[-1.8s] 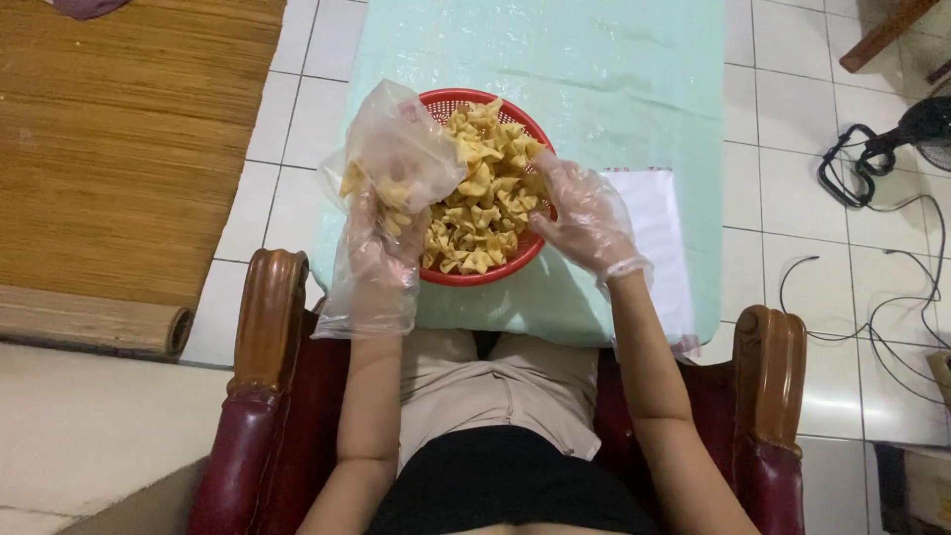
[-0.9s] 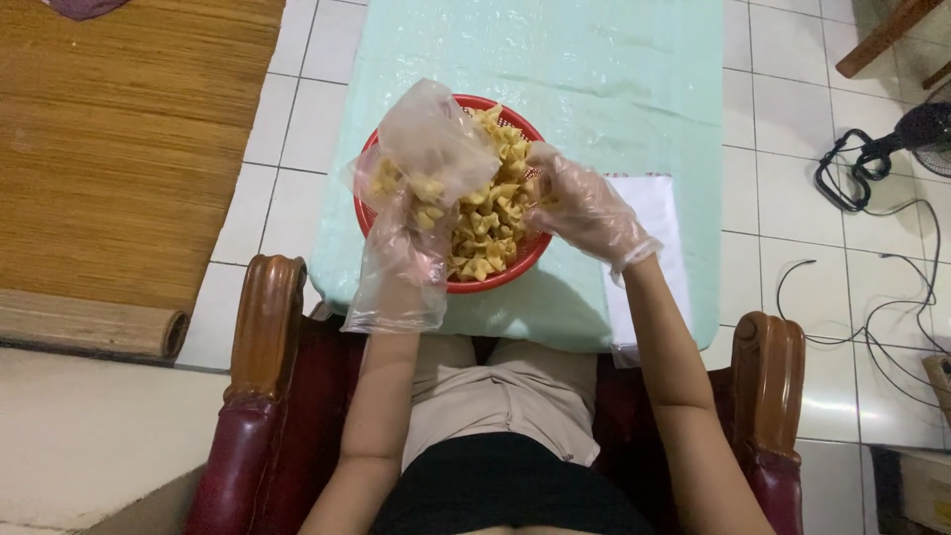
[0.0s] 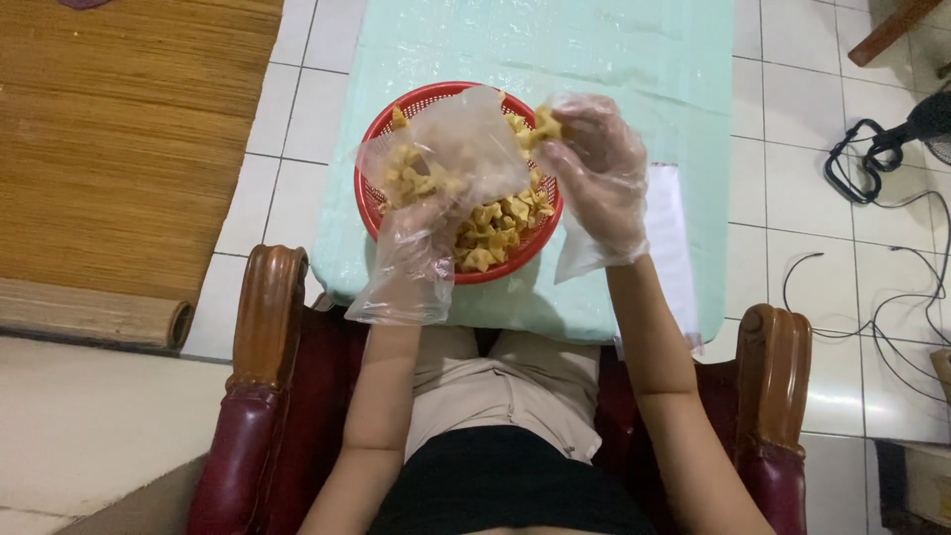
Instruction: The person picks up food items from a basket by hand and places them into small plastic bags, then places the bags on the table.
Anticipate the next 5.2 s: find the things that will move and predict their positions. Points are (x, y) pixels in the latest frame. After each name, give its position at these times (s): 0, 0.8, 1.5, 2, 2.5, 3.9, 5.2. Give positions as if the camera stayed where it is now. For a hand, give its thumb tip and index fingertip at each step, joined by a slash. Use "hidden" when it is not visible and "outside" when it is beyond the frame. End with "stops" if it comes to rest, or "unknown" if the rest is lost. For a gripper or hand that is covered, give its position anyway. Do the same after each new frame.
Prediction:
small clear plastic bag: (443, 155) (446, 167) (442, 179) (442, 176) (435, 177) (418, 163) (435, 169)
yellow fried dumpling: (541, 128) (468, 174) (435, 161) hidden hidden hidden hidden
yellow fried dumpling: hidden hidden hidden hidden hidden (531, 200) (549, 138)
left hand: (422, 195)/(445, 181) (417, 234)/(466, 194) (460, 195)/(459, 196) (444, 186)/(449, 193) (428, 189)/(437, 204) (386, 190)/(413, 182) (423, 237)/(448, 203)
right hand: (538, 143)/(552, 114) (527, 204)/(512, 176) (506, 213)/(498, 184) (510, 203)/(492, 188) (497, 192)/(494, 187) (534, 209)/(536, 194) (542, 149)/(555, 123)

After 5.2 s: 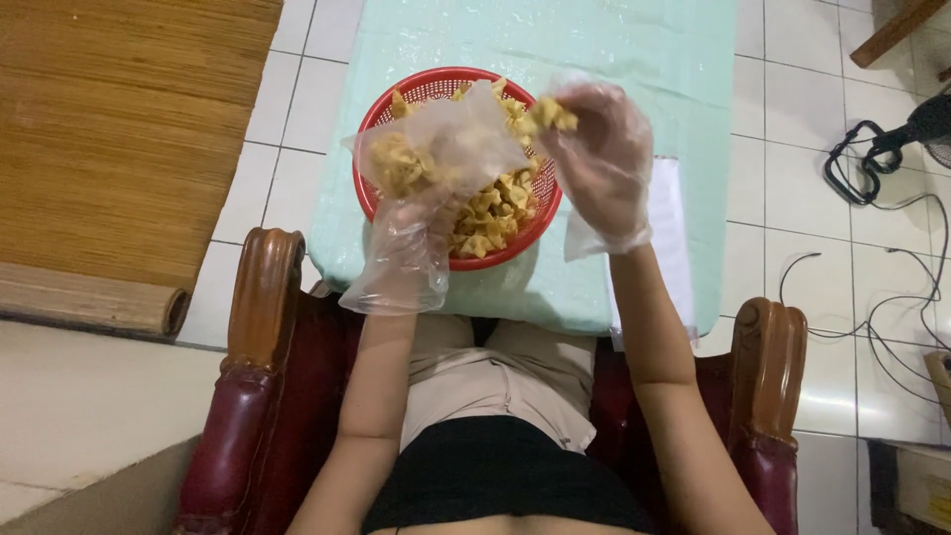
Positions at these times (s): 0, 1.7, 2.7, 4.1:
yellow fried dumpling: (548, 116) (433, 169) hidden hidden
left hand: (420, 216)/(446, 184) (368, 173)/(404, 171) (398, 176)/(410, 189) (430, 164)/(438, 177)
right hand: (541, 128)/(555, 100) (499, 192)/(486, 175) (516, 173)/(496, 160) (509, 192)/(514, 163)

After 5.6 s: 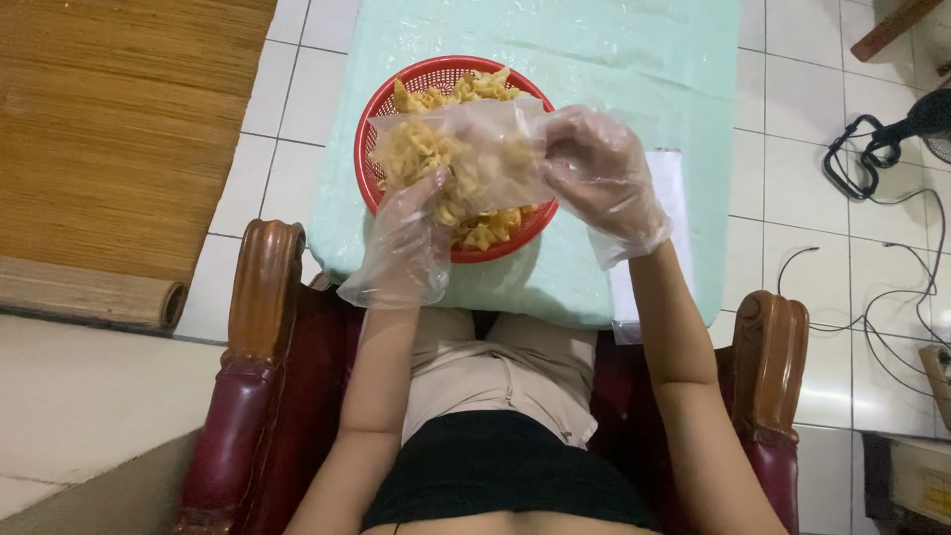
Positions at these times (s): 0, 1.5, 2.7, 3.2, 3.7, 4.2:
small clear plastic bag: (450, 159) (442, 143) (428, 145) stops
yellow fried dumpling: (519, 153) (464, 150) hidden hidden hidden hidden
left hand: (431, 188)/(430, 177) (461, 185)/(442, 187) (359, 158)/(398, 129) (355, 168)/(395, 138) (360, 176)/(390, 150) (379, 173)/(400, 138)
right hand: (528, 163)/(533, 147) (504, 155)/(511, 154) (467, 165)/(488, 140) (469, 169)/(484, 155) (470, 163)/(486, 150) (461, 175)/(486, 150)

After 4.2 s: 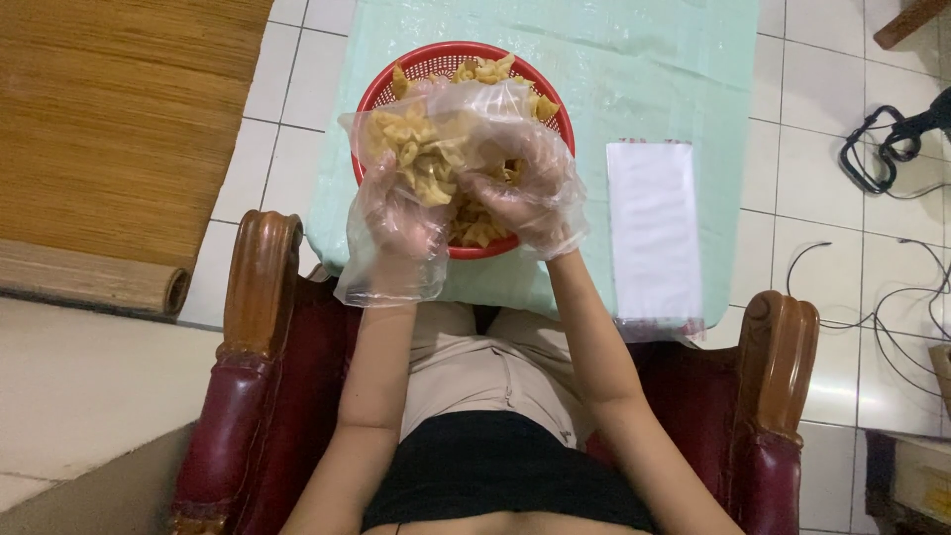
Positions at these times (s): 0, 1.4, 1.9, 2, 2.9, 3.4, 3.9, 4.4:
small clear plastic bag: (432, 140) (403, 122) (396, 124) (396, 124) (379, 119) (428, 129) (440, 135) (436, 136)
yellow fried dumpling: hidden (487, 184) (487, 184) (487, 184) (461, 172) (520, 115) (465, 130) (439, 141)
left hand: (378, 167)/(400, 130) (366, 145)/(384, 129) (364, 143)/(380, 121) (365, 144)/(380, 120) (355, 156)/(376, 133) (368, 166)/(428, 143) (409, 171)/(461, 166) (428, 208)/(441, 156)
right hand: (462, 171)/(488, 145) (531, 143)/(517, 132) (487, 187)/(494, 172) (485, 185)/(493, 168) (481, 172)/(472, 167) (532, 125)/(540, 127) (501, 130)/(512, 111) (479, 168)/(487, 102)

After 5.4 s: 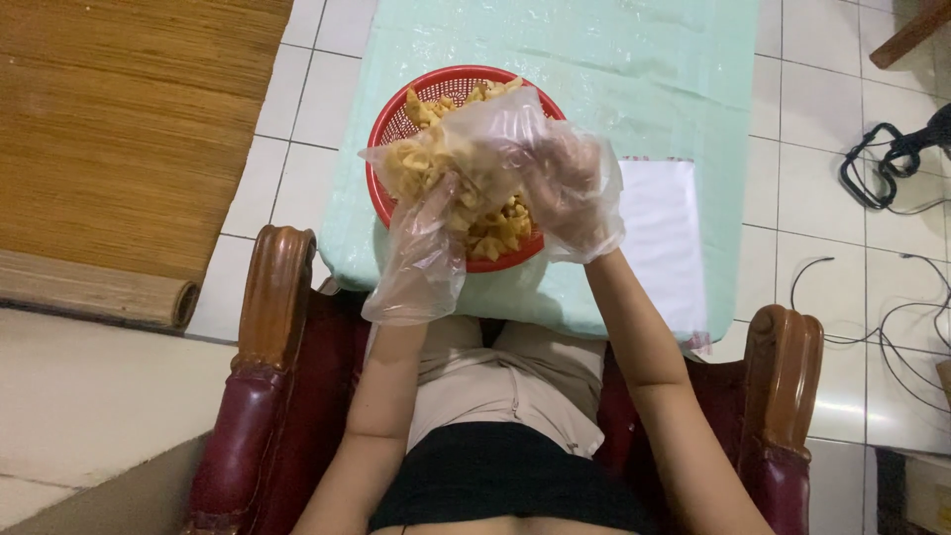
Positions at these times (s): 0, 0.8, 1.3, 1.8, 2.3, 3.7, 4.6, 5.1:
small clear plastic bag: (458, 156) (465, 163) (468, 160) (473, 168) (494, 179) (533, 194) (534, 199) (537, 221)
left hand: (457, 207)/(451, 182) (455, 217)/(455, 187) (463, 218)/(466, 182) (474, 228)/(466, 178) (466, 220)/(470, 141) (530, 174)/(517, 167) (547, 162)/(535, 141) (542, 166)/(531, 143)
right hand: (520, 154)/(516, 160) (548, 133)/(541, 154) (472, 195)/(590, 117) (519, 170)/(572, 140) (556, 147)/(562, 148) (525, 206)/(566, 189) (570, 155)/(570, 156) (578, 200)/(577, 181)

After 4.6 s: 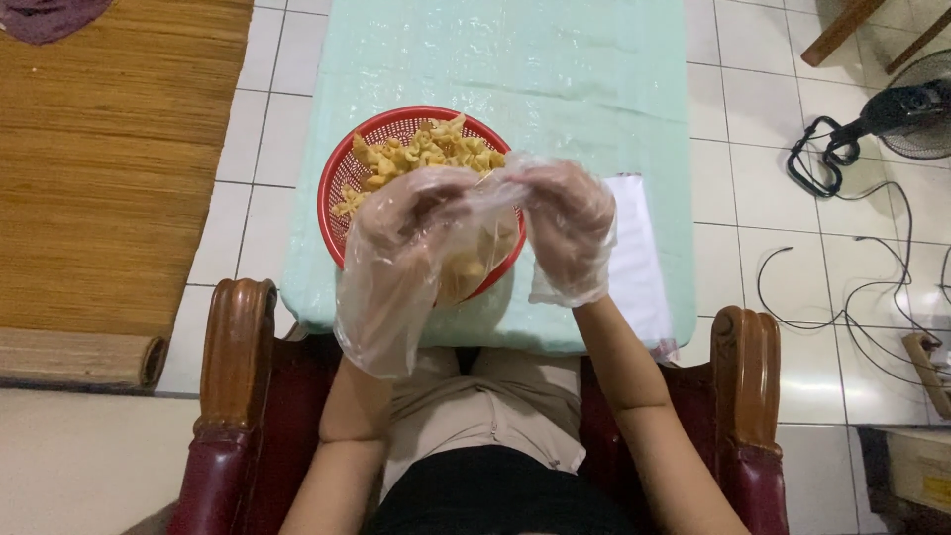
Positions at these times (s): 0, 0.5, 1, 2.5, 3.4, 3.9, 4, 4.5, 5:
small clear plastic bag: (478, 235) (479, 259) (476, 241) (538, 245) (601, 267) (552, 281) (537, 291) (550, 274) (540, 274)
left hand: (482, 201)/(469, 182) (475, 207)/(462, 187) (479, 194)/(462, 209) (512, 218)/(505, 221) (591, 242)/(569, 239) (583, 249)/(563, 261) (582, 258)/(552, 258) (540, 257)/(524, 264) (519, 271)/(504, 270)
right hand: (510, 188)/(510, 189) (517, 234)/(515, 216) (518, 218)/(532, 212) (609, 212)/(621, 195) (691, 232)/(677, 219) (620, 228)/(614, 239) (618, 243)/(611, 257) (600, 246)/(587, 249) (596, 252)/(593, 250)

